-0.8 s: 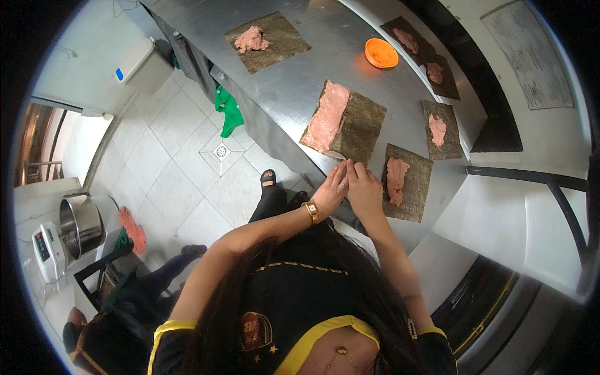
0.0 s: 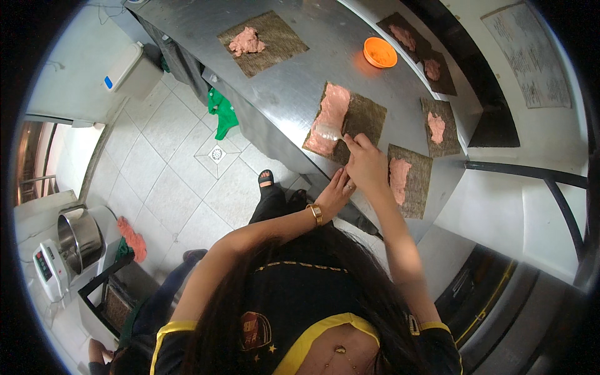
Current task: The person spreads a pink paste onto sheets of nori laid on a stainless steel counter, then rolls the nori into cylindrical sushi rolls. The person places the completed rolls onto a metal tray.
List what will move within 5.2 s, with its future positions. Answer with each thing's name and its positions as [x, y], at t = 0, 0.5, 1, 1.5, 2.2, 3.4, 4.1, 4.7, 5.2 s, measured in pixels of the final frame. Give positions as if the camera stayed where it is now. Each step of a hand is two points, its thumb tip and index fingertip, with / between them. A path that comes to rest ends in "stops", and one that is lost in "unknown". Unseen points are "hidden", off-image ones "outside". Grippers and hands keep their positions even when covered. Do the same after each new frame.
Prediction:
metal spoon: [333, 135] [339, 118] [333, 134] [336, 138] [349, 91] [353, 133] [342, 139] [354, 102] [336, 106]
right hand: [349, 157]/[344, 140] [356, 137]/[349, 122] [355, 143]/[346, 132] [359, 148]/[347, 134] [368, 101]/[359, 93] [362, 155]/[359, 145] [345, 161]/[342, 148] [358, 122]/[356, 111] [339, 128]/[342, 119]

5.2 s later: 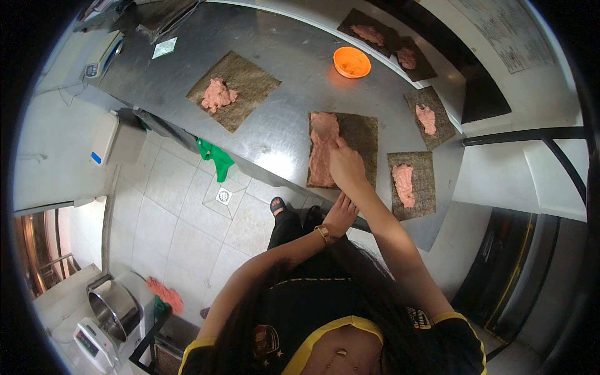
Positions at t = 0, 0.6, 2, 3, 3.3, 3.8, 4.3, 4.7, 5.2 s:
metal spoon: [325, 132] [322, 150] [328, 170] [353, 159] [344, 158] [343, 197] [346, 135] [335, 179] [333, 126]
right hand: [335, 155]/[334, 143] [340, 170]/[339, 158] [334, 194]/[337, 179] [368, 182]/[361, 170] [362, 178]/[354, 165] [364, 211]/[354, 202] [364, 152]/[357, 141] [351, 191]/[342, 181] [353, 139]/[345, 131]

